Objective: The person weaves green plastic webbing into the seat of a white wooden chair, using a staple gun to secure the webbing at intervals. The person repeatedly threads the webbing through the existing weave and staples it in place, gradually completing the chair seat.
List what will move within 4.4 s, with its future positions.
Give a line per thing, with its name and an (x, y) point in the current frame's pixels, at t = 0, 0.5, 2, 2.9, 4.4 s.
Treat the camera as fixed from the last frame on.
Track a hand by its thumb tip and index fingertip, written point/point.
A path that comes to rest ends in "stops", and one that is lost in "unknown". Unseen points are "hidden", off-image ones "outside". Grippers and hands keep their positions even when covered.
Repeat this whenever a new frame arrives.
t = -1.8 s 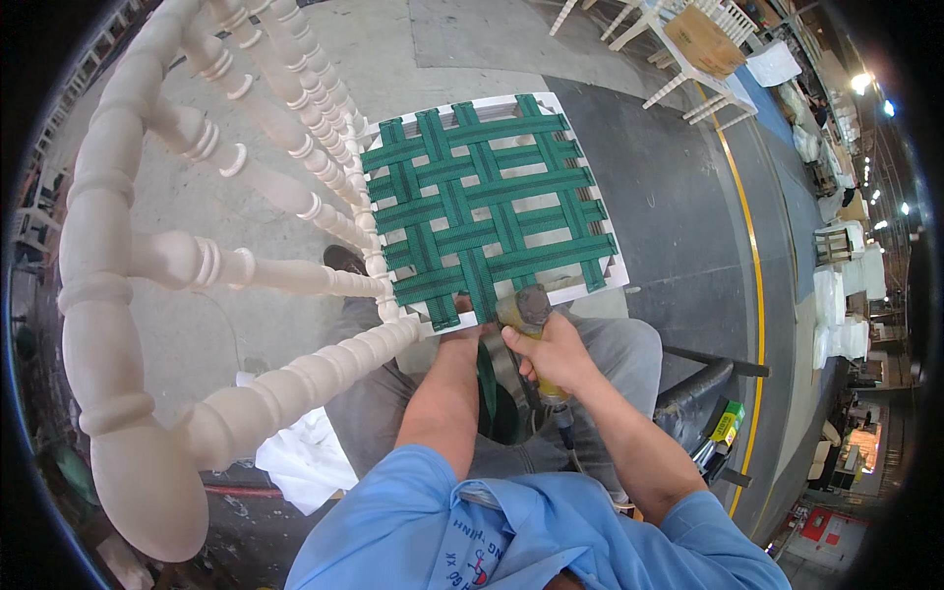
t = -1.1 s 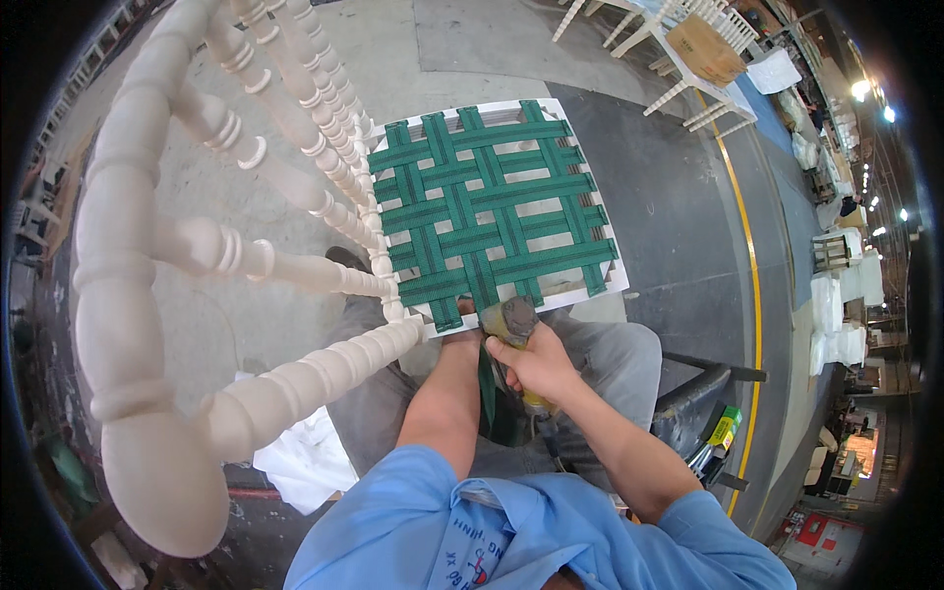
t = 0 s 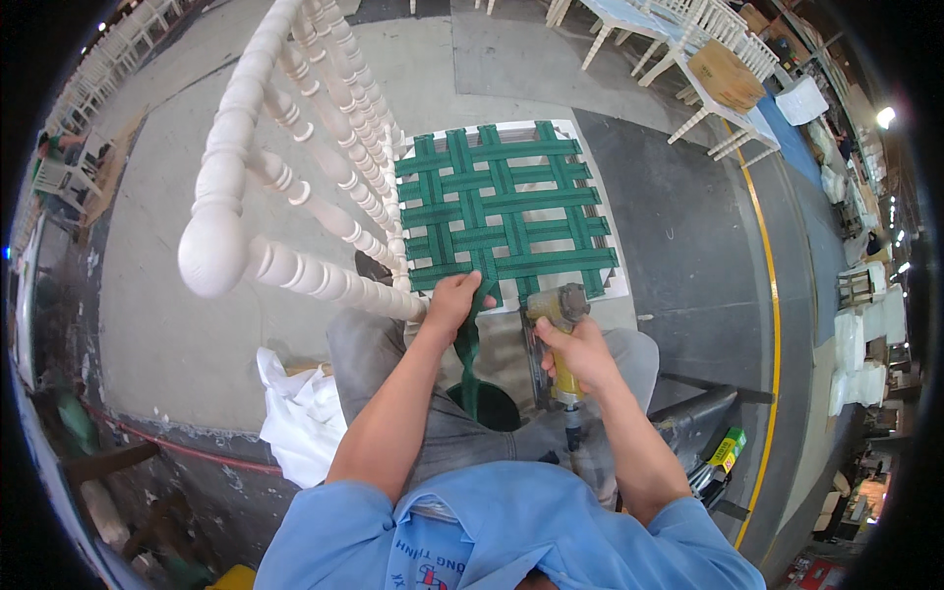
yellow pneumatic staple gun: (558, 336) (532, 322) (699, 462) (696, 451) (696, 451)
red and white handled scissors: hidden hidden (654, 538) (674, 536) (652, 363)
green webbing strap: (475, 310) (480, 310) (476, 322) (457, 345) (460, 341)
left hand: (479, 274)/(491, 287) (485, 264)/(498, 282) (487, 294)/(482, 306) (471, 326)/(463, 329) (459, 308)/(467, 301)
right hand: (539, 320)/(541, 329) (511, 309)/(513, 311) (714, 442)/(701, 445) (661, 526)/(666, 526) (623, 356)/(646, 330)

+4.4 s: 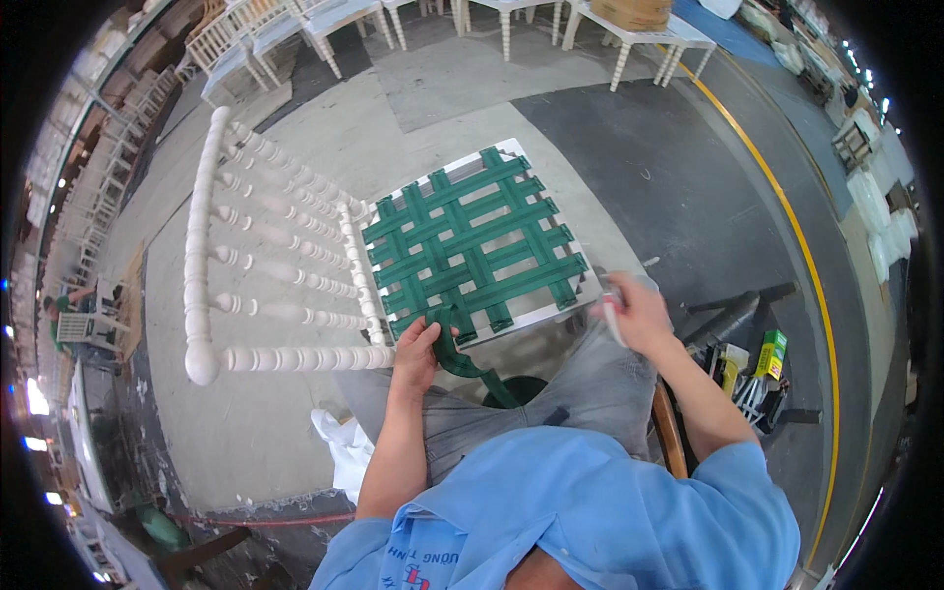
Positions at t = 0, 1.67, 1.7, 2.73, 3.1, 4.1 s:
green webbing strap: (448, 348) (494, 310) (495, 317) (518, 308) (521, 290) (486, 217)
left hand: (437, 321)/(443, 313) (483, 295)/(459, 255) (485, 297)/(468, 266) (506, 275)/(515, 277) (512, 275)/(522, 272) (463, 210)/(478, 203)
right hand: (595, 311)/(612, 278) (505, 332)/(499, 339) (508, 337)/(502, 343) (533, 302)/(528, 295) (518, 252)/(518, 253) (494, 211)/(497, 207)

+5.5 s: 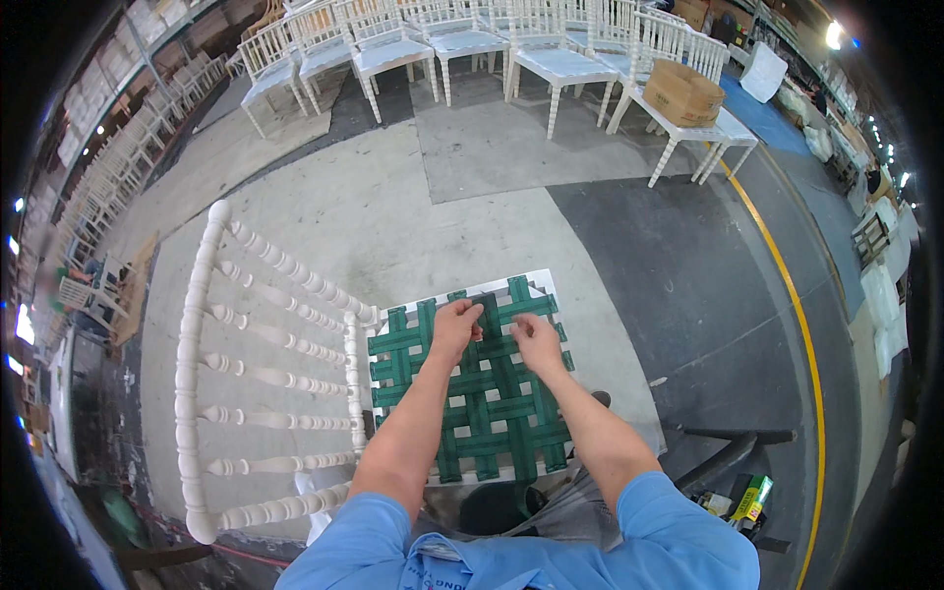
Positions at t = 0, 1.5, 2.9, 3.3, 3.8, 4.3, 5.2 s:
yellow pneumatic staple gun: (714, 507) hidden (706, 523) (718, 498) (527, 298) (491, 289) (474, 293)
green webbing strap: (490, 317) (486, 294) (505, 368) stops
left hand: (481, 303)/(480, 306) (496, 320)/(491, 299) (494, 310)/(486, 285) (499, 307)/(491, 284) (498, 308)/(491, 284) (499, 309)/(492, 286) (490, 312)/(488, 300)
right hand: (513, 328)/(517, 319) (497, 284)/(498, 285) (701, 518)/(706, 516) (706, 504)/(721, 486) (531, 286)/(536, 293) (493, 277)/(502, 286) (484, 281)/(494, 290)

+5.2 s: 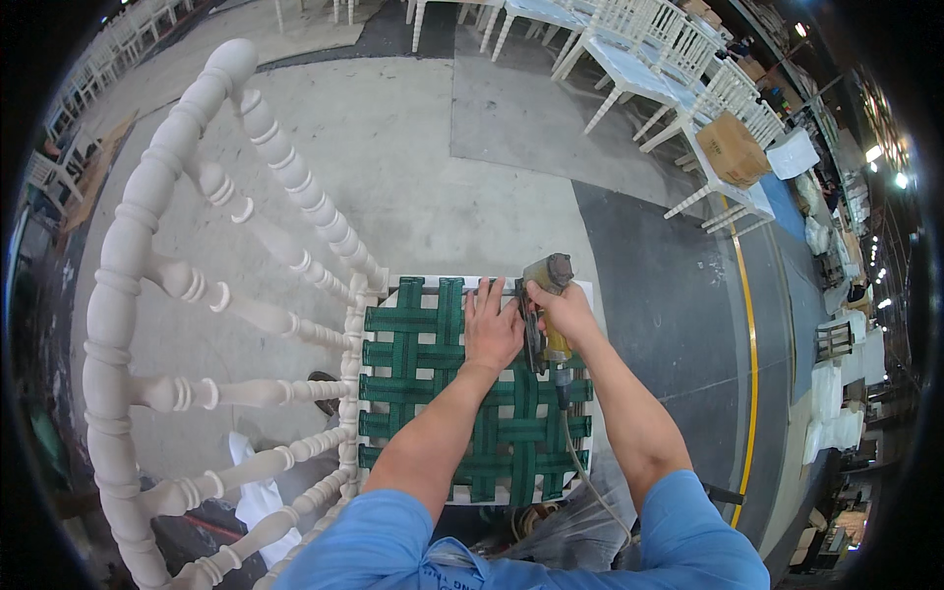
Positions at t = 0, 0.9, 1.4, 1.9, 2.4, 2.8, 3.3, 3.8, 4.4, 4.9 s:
yellow pneumatic staple gun: (549, 310) (592, 335) (688, 554) (642, 540) (644, 569) stops
green webbing strap: (525, 386) (525, 386) (525, 386) (525, 386) (525, 386) (525, 386) (512, 467) (499, 484) (494, 434) (499, 431)
left hand: (516, 314)/(516, 299) (524, 309)/(517, 280) (495, 335)/(493, 318) (475, 455)/(456, 456) (463, 434)/(469, 436) (475, 444)/(467, 432) (518, 468)/(511, 464) (504, 521)/(500, 520) (506, 456)/(515, 467) (503, 445)/(513, 457)
right hand: (528, 282)/(533, 294) (576, 302)/(576, 313) (698, 531)/(691, 532) (662, 533)/(653, 538) (685, 516)/(696, 508) (618, 485)/(624, 466) (525, 470)/(532, 456) (497, 466)/(492, 470) (489, 469)/(497, 461) (497, 447)/(491, 455)

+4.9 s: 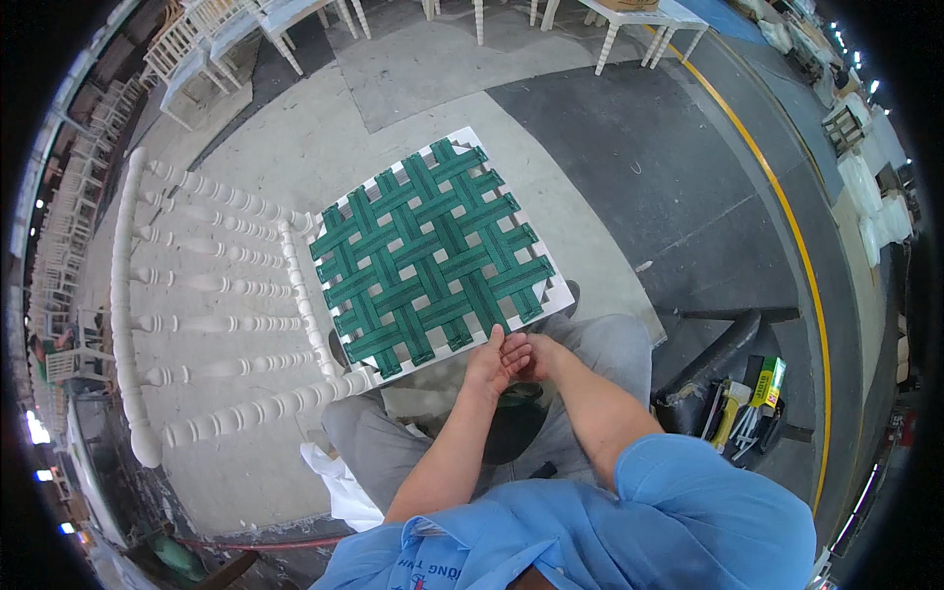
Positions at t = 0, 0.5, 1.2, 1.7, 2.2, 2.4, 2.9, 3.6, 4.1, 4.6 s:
yellow pneumatic staple gun: (726, 413) (726, 413) (726, 413) (726, 413) (726, 413) (726, 413) (727, 413) (586, 342) (524, 337) (518, 342)
green webbing strap: (490, 313) (482, 314) (492, 347) (497, 364) (491, 345) (475, 335) (491, 334) (511, 321) (519, 321) (519, 318)
left hand: (495, 322)/(515, 332) (495, 328)/(513, 336) (476, 344)/(492, 340) (460, 325)/(480, 318) (464, 314)/(483, 309) (458, 303)/(476, 300) (468, 300)/(486, 294) (478, 299)/(496, 292) stops
right hand: (506, 333)/(502, 342) (493, 315)/(486, 325) (491, 299)/(484, 307) (491, 297)/(484, 304) (505, 363)/(505, 371) (513, 377)/(518, 378) (719, 421)/(722, 416) (579, 351)/(581, 332) (516, 348)/(524, 341) (506, 348)/(517, 347)

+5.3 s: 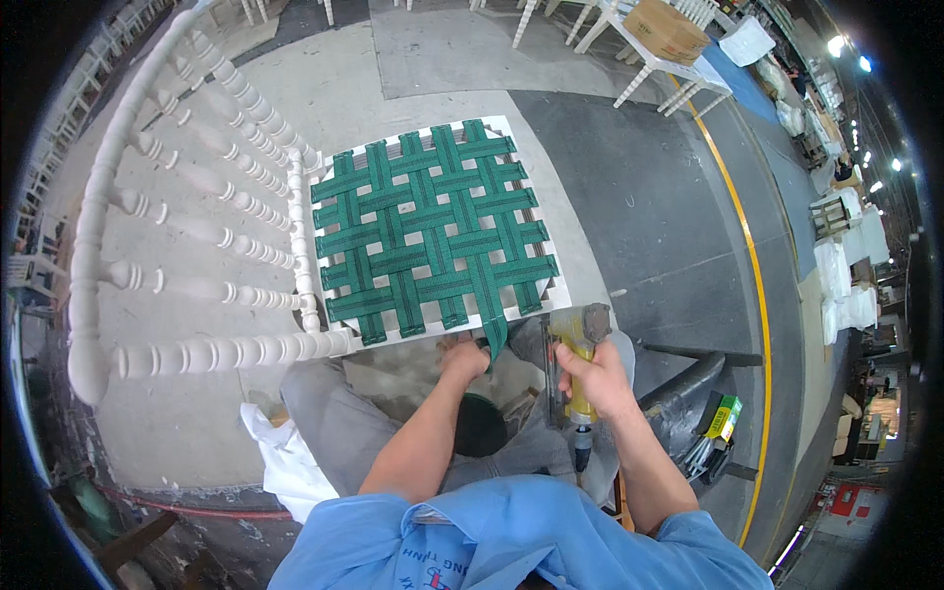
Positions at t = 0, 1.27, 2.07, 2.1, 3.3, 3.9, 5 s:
yellow pneumatic staple gun: (578, 361) (536, 336) (602, 359) (627, 363) (678, 446) stops
red and white handled scissors: (655, 523) (655, 523) (655, 523) (655, 523) (647, 505) (702, 483) (598, 321)
green webbing strap: (494, 333) (480, 310) (466, 324) (470, 327) (474, 350) (465, 336) (451, 305)
left hand: (496, 352)/(496, 343) (486, 282)/(498, 300) (484, 295)/(492, 305) (485, 298)/(491, 307) (480, 333)/(466, 310) (474, 304)/(484, 307) (447, 292)/(460, 280)
right hand: (558, 346)/(562, 346) (517, 330)/(525, 327) (595, 340)/(594, 340) (621, 346)/(619, 347) (661, 508)/(662, 516) (700, 489)/(708, 473) (594, 336)/(604, 303)

